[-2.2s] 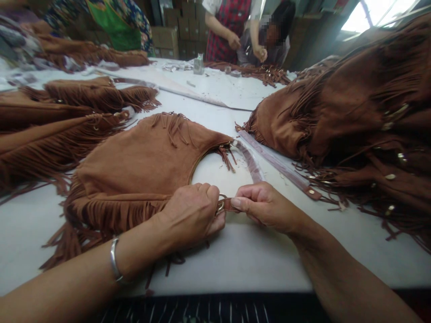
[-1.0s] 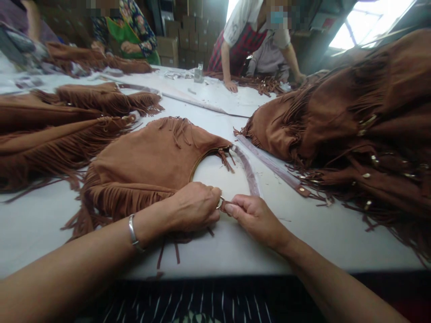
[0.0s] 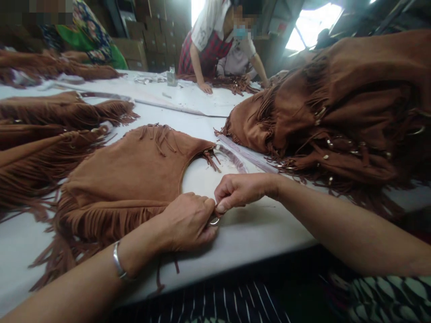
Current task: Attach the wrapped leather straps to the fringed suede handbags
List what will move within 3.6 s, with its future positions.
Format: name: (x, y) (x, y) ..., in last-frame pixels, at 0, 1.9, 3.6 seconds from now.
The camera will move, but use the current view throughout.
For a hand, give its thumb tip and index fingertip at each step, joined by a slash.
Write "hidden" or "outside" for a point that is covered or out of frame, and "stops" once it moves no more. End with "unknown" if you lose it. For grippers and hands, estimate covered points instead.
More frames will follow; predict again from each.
brown fringed suede handbag: (125, 179) (168, 171) hidden
wrapped leather strap: (239, 165) (266, 171) hidden
left hand: (212, 224)/(208, 217) (247, 223)/(245, 213) unknown
right hand: (220, 215)/(224, 215) (244, 230)/(246, 225) (249, 159)/(247, 165)

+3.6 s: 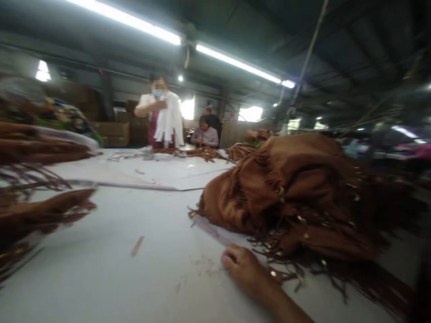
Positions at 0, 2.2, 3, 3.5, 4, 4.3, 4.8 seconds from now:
brown fringed suede handbag: hidden hidden (114, 322) outside outside outside outside
wrapped leather strap: (229, 244) hidden (225, 238) (245, 268) (252, 280) (265, 295) (272, 306)

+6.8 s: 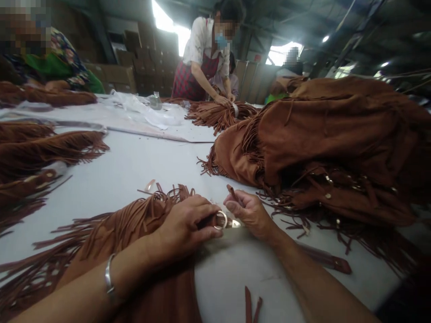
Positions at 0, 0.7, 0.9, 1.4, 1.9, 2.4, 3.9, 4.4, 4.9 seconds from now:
brown fringed suede handbag: (138, 274) (139, 283) (136, 288) (139, 281) (137, 284) (140, 281) (137, 294) stops
wrapped leather strap: (293, 246) (277, 238) (276, 238) (277, 258) (278, 260) (287, 249) (271, 241) (277, 242) (272, 243)
left hand: (220, 229)/(222, 214) (216, 227)/(211, 202) (217, 230)/(213, 203) (215, 220)/(212, 208) (216, 221)/(213, 209) (219, 228)/(219, 213) (219, 239)/(223, 224) (222, 250)/(218, 235) (221, 245)/(219, 230)
right hand: (225, 201)/(228, 206) (220, 211)/(227, 220) (220, 208)/(228, 220) (222, 200)/(223, 213) (222, 203)/(222, 216) (233, 193)/(227, 212) (229, 213)/(243, 225) (231, 227)/(235, 235) (230, 231)/(239, 246)

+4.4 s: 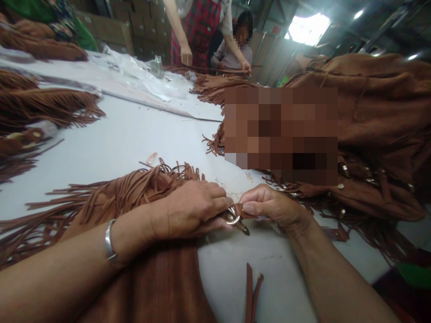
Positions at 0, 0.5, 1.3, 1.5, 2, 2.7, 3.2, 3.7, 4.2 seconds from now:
brown fringed suede handbag: (141, 265) (140, 261) (144, 268) (141, 272) (142, 270) (143, 268) (144, 267) (142, 272) (142, 273)
wrapped leather strap: (293, 226) (289, 226) (295, 233) (294, 236) (293, 243) (297, 241) (297, 246) (292, 242) (290, 241)
left hand: (232, 229)/(226, 214) (231, 225)/(226, 210) (237, 225)/(226, 213) (235, 231)/(225, 216) (234, 231)/(224, 214) (235, 223)/(230, 207) (237, 230)/(228, 212) (238, 221)/(231, 210) (236, 215)/(223, 205)
right hand: (243, 208)/(243, 216) (243, 212)/(249, 227) (246, 208)/(250, 219) (247, 215)/(248, 228) (245, 214)/(245, 229) (240, 208)/(245, 223) (241, 210)/(245, 224) (239, 211)/(245, 225) (235, 206)/(241, 221)

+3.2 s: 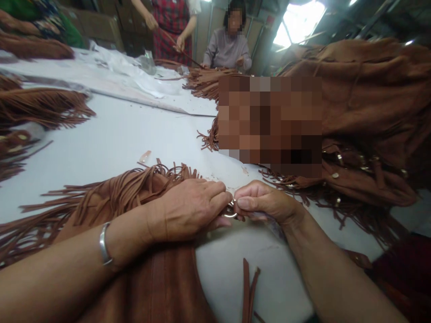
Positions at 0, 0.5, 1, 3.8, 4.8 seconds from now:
brown fringed suede handbag: (140, 262) (139, 267) (139, 268) (162, 206) (128, 248)
wrapped leather strap: (293, 235) (289, 231) (287, 230) (279, 224) (261, 194)
left hand: (233, 222)/(225, 206) (234, 213)/(228, 203) (233, 207)/(220, 199) (225, 184)/(217, 186) (278, 235)/(268, 244)
right hand: (237, 202)/(241, 216) (235, 204)/(242, 217) (231, 198)/(238, 213) (295, 241)/(295, 235) (244, 183)/(243, 186)

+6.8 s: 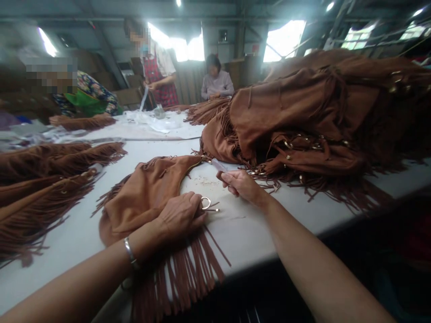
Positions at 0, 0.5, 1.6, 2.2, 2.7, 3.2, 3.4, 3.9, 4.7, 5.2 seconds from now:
brown fringed suede handbag: (148, 202) (141, 203) (139, 201) (140, 201) (142, 202) (142, 200) stops
wrapped leather strap: (222, 168) (205, 168) (200, 166) (200, 163) (205, 166) (208, 163) (208, 165) (208, 165) (207, 164) (209, 167)
left hand: (206, 213)/(200, 208) (200, 202)/(192, 203) (199, 202)/(200, 192) (198, 197)/(196, 187) (204, 201)/(199, 201) (203, 201)/(198, 199) (204, 202)/(198, 199) (206, 206)/(198, 204) (202, 202)/(199, 196) (206, 206)/(204, 198)
right hand: (222, 174)/(224, 187) (210, 177)/(215, 191) (200, 198)/(205, 197) (193, 187)/(200, 191) (198, 191)/(202, 195) (202, 178)/(207, 188) (199, 184)/(204, 193) (202, 180)/(208, 192) (203, 176)/(210, 188) (200, 185)/(207, 198)

